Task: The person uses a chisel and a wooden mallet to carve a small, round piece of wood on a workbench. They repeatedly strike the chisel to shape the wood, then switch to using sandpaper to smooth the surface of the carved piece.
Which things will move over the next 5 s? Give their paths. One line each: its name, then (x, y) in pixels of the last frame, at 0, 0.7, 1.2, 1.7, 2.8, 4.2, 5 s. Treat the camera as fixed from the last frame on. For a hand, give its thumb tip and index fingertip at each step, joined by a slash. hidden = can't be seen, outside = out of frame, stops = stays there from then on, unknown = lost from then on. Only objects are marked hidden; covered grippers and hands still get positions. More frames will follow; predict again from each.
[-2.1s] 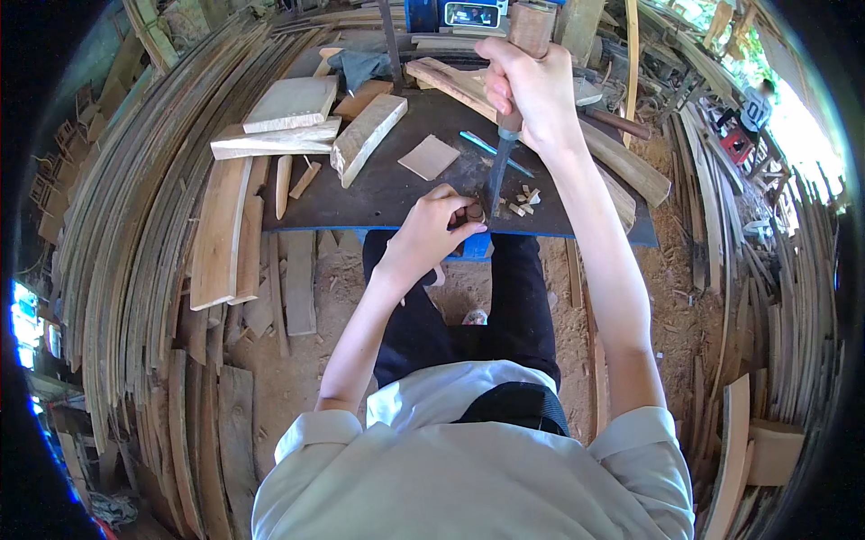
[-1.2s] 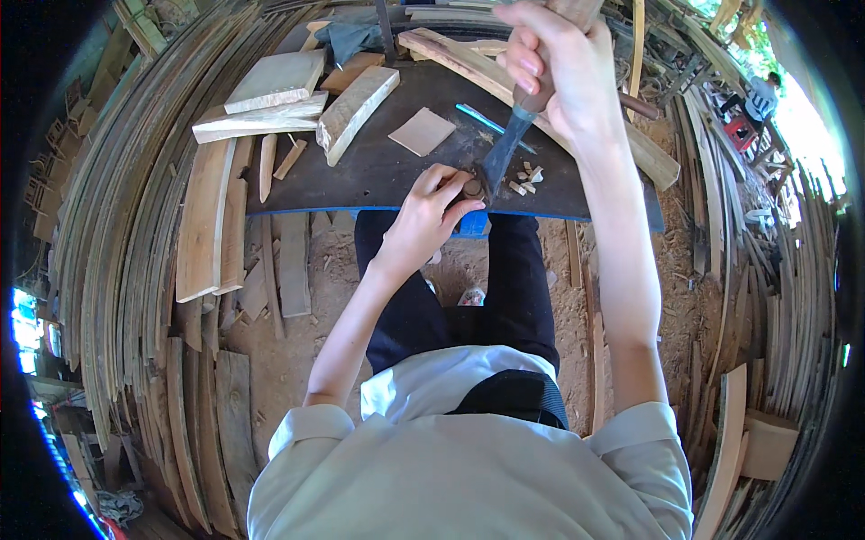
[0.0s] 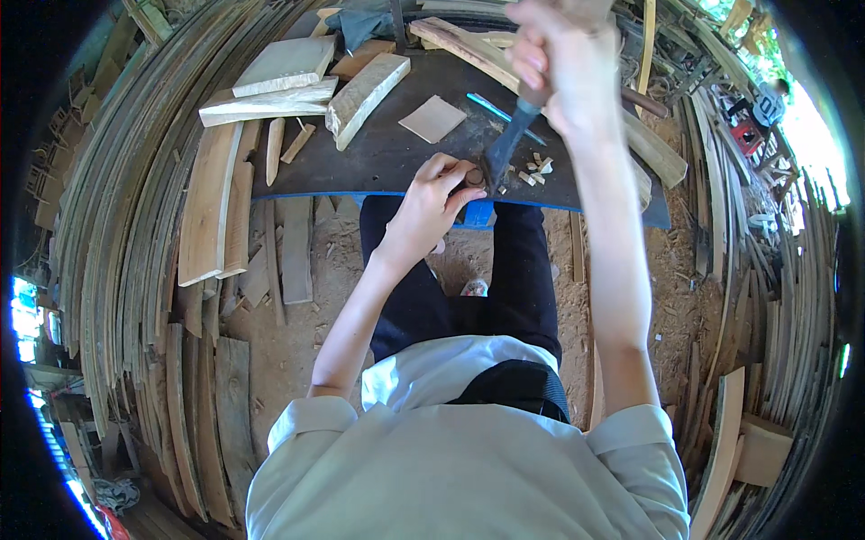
wooden-handled chisel: (528, 105) (517, 109) (545, 119) (637, 278) (591, 322) (582, 308) (595, 305)
small round wood piece: (474, 177) (470, 176) (450, 162) (445, 194) (534, 276) (529, 275) (522, 272)
left hand: (477, 193)/(471, 171) (474, 190)/(466, 165) (450, 184)/(443, 143) (453, 221)/(433, 172) (528, 303)/(537, 255) (520, 298)/(537, 257) (520, 296)/(520, 255)
right hand: (524, 0)/(544, 25) (494, 16)/(510, 36) (553, 26)/(570, 60) (650, 276)/(652, 254) (547, 290)/(559, 279) (545, 285)/(557, 273) (551, 291)/(565, 278)

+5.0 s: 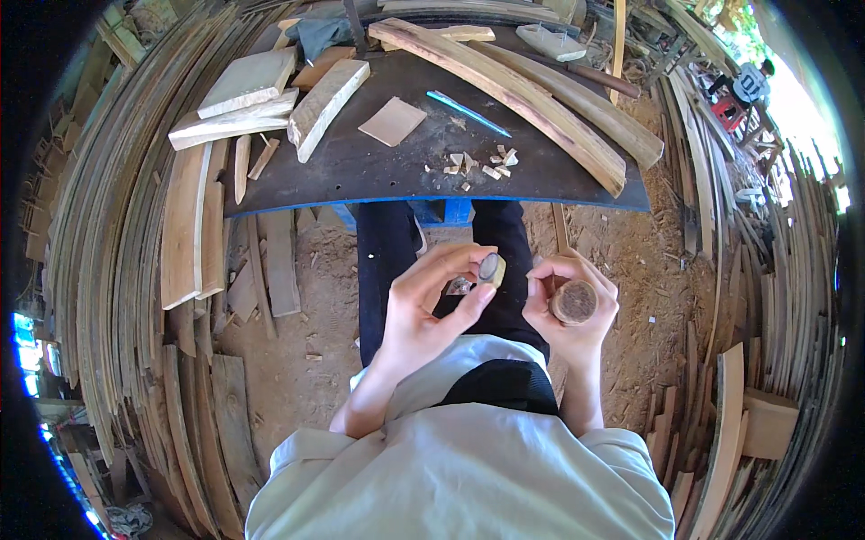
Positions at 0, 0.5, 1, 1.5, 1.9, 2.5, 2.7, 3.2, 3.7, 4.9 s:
wooden-handled chisel: (570, 297) (569, 305) (556, 294) (556, 291) (553, 297) (553, 302) (573, 298) (597, 266) (445, 113) (441, 106)
small round wood piece: (491, 269) (478, 241) (470, 251) (490, 259) (491, 267) (461, 224) (403, 167) (406, 170) (407, 177) (408, 178)
left hand: (490, 293)/(488, 251) (451, 245)/(471, 212) (466, 265)/(472, 236) (482, 281)/(482, 248) (488, 292)/(438, 216) (458, 236)/(417, 176) (403, 169)/(375, 122) (404, 180)/(399, 157) (409, 189)/(394, 162) (412, 188)/(396, 175)
right hand: (524, 285)/(536, 271) (527, 287)/(526, 276) (516, 280)/(516, 267) (510, 273)/(516, 256) (505, 280)/(514, 263) (503, 286)/(514, 283) (517, 282)/(526, 284) (697, 270)/(663, 264) outside/(489, 12) outside

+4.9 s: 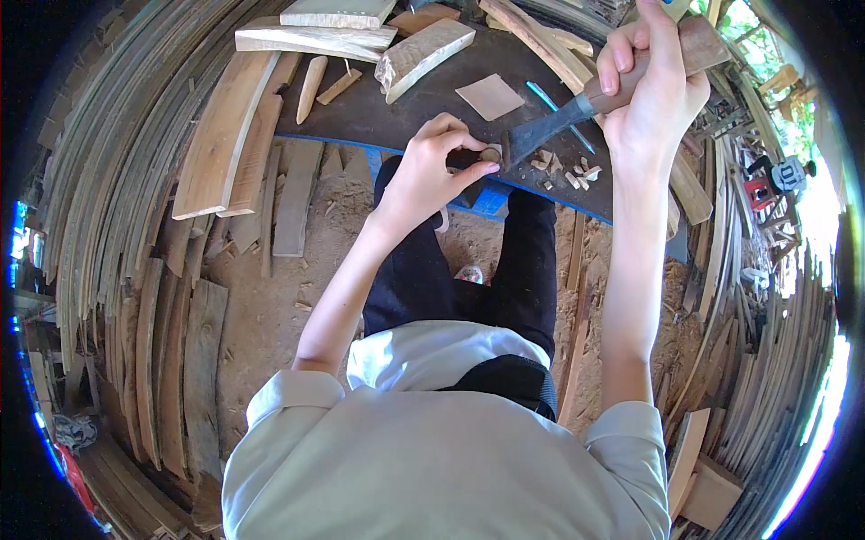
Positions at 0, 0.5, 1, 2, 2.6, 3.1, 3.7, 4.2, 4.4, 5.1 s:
wooden-handled chisel: (582, 107) (581, 106) (579, 103) (548, 64) (542, 57) (529, 87) (543, 91) (541, 91) (545, 91) (533, 87)
long curved gray-brown wooden stick (mallet): (687, 186) (687, 186) (687, 186) (687, 186) (687, 186) (636, 123) (709, 85) (773, 69) (796, 91) (785, 86)
left hand: (490, 167)/(478, 149) (489, 168)/(477, 149) (489, 170)/(477, 149) (505, 69)/(516, 126) (501, 68)/(515, 121) (503, 73)/(518, 130) (511, 77)/(524, 125) (509, 75)/(525, 123) (510, 75)/(528, 124) (503, 72)/(519, 129)
right hand: outside/(655, 35) outside/(656, 33) outside/(635, 18) outside/(548, 2) outside (641, 157)/(661, 144) (707, 143)/(735, 139) (778, 151)/(799, 109) unknown

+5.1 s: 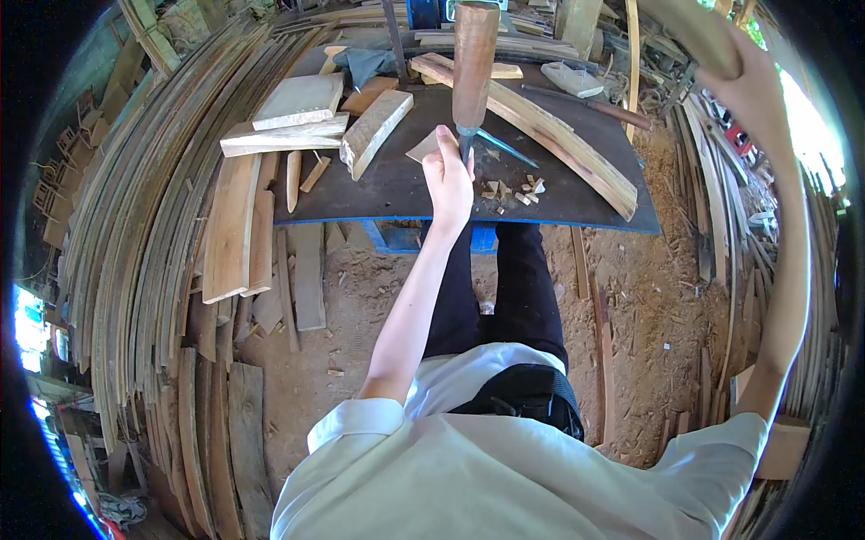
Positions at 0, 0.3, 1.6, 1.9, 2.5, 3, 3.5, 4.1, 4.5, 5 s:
wooden-handled chisel: (466, 131) (468, 130) (473, 128) (469, 130) (424, 95) (286, 183) (445, 164) (666, 358) (656, 361) (657, 359)
small round wood piece: hidden hidden hidden hidden hidden (440, 200) (440, 200) (440, 200) (465, 221) (472, 236)
long curved gray-brown wooden stick (mallet): (683, 20) (643, 29) (619, 34) (617, 37) (617, 107) (601, 137) stops
left hand: (438, 127)/(466, 170) (437, 127)/(466, 170) (443, 127)/(472, 162) (441, 128)/(472, 162) (407, 107)/(434, 150) (297, 187)/(325, 225) (425, 172)/(453, 221) (455, 210)/(426, 187) (468, 240)/(457, 211) (476, 254)/(461, 225)
right hand: (704, 72)/(707, 20) (685, 82)/(688, 30) (684, 95)/(678, 35) (684, 106)/(675, 45) (648, 159)/(648, 123) (626, 169)/(619, 142) (593, 137)/(587, 95) (711, 364)/(702, 379) (690, 369)/(684, 381) (685, 366)/(684, 377)

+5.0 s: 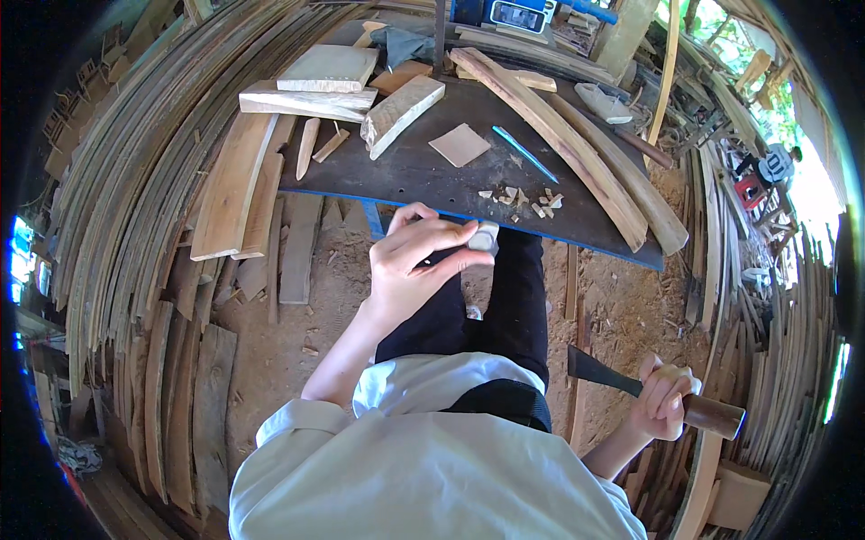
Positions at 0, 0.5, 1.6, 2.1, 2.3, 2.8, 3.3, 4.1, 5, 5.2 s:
wooden-handled chisel: (643, 390) (631, 384) (534, 143) (527, 140) (522, 131) (517, 126) (487, 117) (502, 134) stops
small round wood piece: (482, 239) (471, 197) (465, 203) (463, 204) (464, 205) hidden hidden hidden hidden hidden
long curved gray-brown wooden stick (mallet): (623, 165) (623, 165) (623, 165) (623, 165) (623, 165) (623, 165) (623, 165) (620, 158) (700, 39) (659, 49)
left hand: (483, 258)/(474, 225) (466, 212)/(469, 188) (465, 220)/(452, 203) (464, 220)/(450, 205) (464, 217)/(450, 202) (457, 121)/(488, 140) (461, 127)/(478, 170) (477, 130)/(489, 169) stops
right hand: (671, 402)/(666, 411) (643, 394)/(652, 391) (512, 82)/(541, 125) (502, 79)/(528, 120) (496, 72)/(515, 107) (491, 73)/(496, 100) (450, 73)/(464, 99) (626, 186)/(646, 170) (727, 121)/(742, 77) (719, 122)/(729, 77)

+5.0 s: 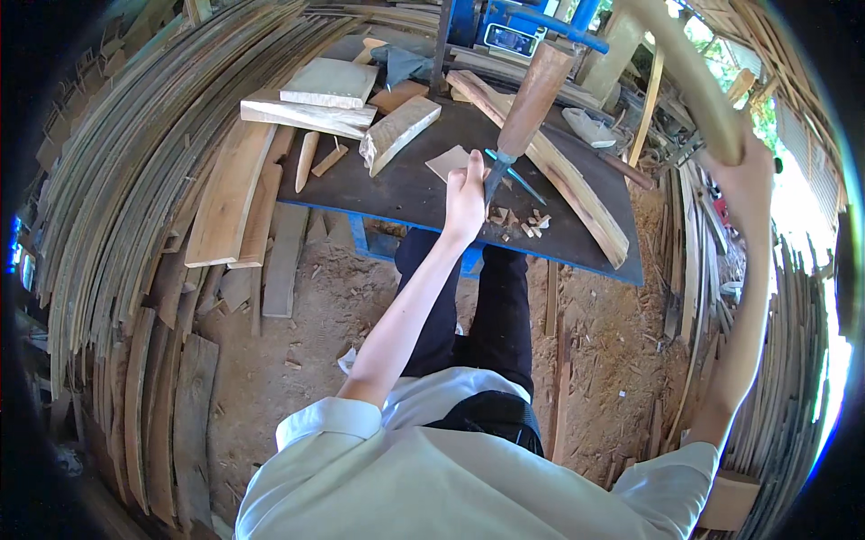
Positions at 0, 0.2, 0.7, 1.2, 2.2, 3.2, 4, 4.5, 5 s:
wooden-handled chisel: (504, 158) (503, 155) (504, 152) (517, 156) (507, 156) (441, 135) (489, 167) (584, 228) (536, 210)
long curved gray-brown wooden stick (mallet): (691, 74) (651, 82) (675, 73) (684, 78) (657, 91) (605, 179) (594, 159) stops
left hand: (475, 148)/(482, 194) (472, 150)/(483, 195) (471, 149)/(481, 193) (479, 150)/(491, 193) (477, 149)/(485, 195) (452, 138)/(453, 188) (485, 160)/(490, 221) (452, 227)/(445, 188) (445, 231)/(444, 214)
right hand: (711, 150)/(728, 108) (703, 150)/(715, 109) (704, 149)/(722, 107) (705, 165)/(722, 130) (704, 168)/(717, 120) (610, 213)/(617, 182) (583, 179)/(575, 108) (630, 179)/(629, 221) (561, 149)/(576, 194)

